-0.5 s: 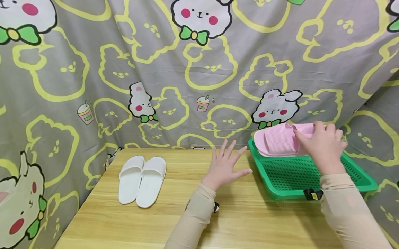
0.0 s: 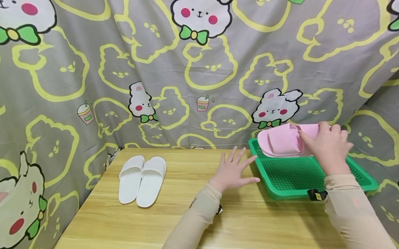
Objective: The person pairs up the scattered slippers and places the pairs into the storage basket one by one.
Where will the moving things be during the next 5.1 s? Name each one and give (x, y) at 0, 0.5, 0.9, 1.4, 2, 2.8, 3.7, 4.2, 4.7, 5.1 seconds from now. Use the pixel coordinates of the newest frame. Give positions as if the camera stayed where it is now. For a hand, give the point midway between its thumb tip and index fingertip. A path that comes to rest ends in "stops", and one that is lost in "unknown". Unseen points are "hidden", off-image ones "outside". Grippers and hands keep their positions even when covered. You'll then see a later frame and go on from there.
nested pair of pink slippers: (293, 140) (294, 141) (295, 141) (294, 141) (293, 141) (291, 146) (286, 150) (285, 151) stops
left hand: (259, 168) (266, 175) (268, 176) stops
right hand: (313, 129) (314, 130) (312, 130) (311, 129) (309, 129) (300, 133) (295, 136) (294, 137) (293, 139) unknown

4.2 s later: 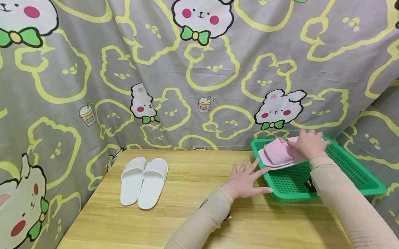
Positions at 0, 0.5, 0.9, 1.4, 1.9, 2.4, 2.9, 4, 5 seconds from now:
nested pair of pink slippers: (289, 152) (288, 153) (289, 155) (290, 158) (290, 159) (290, 161) (290, 161) stops

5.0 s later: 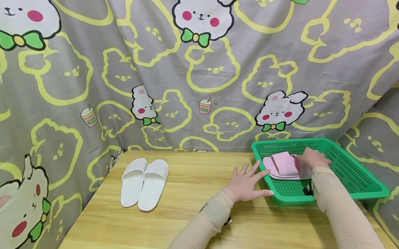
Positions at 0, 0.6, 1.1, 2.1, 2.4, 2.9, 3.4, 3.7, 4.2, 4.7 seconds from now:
right hand: (303, 155) (305, 153) (305, 149) (304, 140) (306, 138) (306, 134) (307, 131) (308, 129) (305, 128) (303, 134)

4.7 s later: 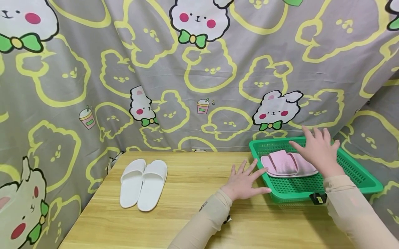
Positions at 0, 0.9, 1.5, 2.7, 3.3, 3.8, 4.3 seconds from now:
left hand: (271, 179) (271, 179) (268, 182) (235, 186) (219, 178) (208, 172) (197, 168)
right hand: (299, 133) (292, 148) (286, 153) (262, 155) (254, 155) (245, 157) (237, 159)

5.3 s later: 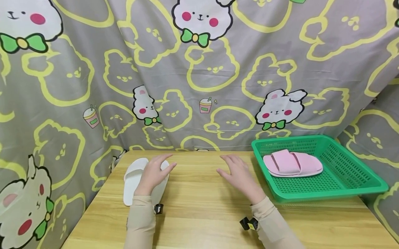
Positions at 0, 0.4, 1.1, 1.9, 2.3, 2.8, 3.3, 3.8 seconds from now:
left hand: (174, 160) (169, 159) (155, 158) (142, 159) (140, 160) (138, 161) stops
right hand: (219, 164) (213, 165) (203, 167) (188, 171) (182, 172) (177, 174) (171, 174) (165, 174)

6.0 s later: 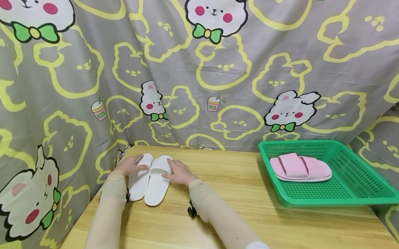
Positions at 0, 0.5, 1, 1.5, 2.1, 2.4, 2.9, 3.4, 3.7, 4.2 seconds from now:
white slipper: (140, 178) (140, 179) (142, 180) (144, 181) (144, 178) (144, 177) (145, 177) (146, 175) stops
white slipper: (159, 181) (160, 182) (162, 183) (165, 183) (169, 179) (172, 178) (176, 175) (179, 173) (181, 172) (186, 170)
right hand: (164, 167) (164, 166) (163, 166) (164, 165) (171, 162) (176, 162) (182, 162) (187, 161) (189, 162) (194, 161)

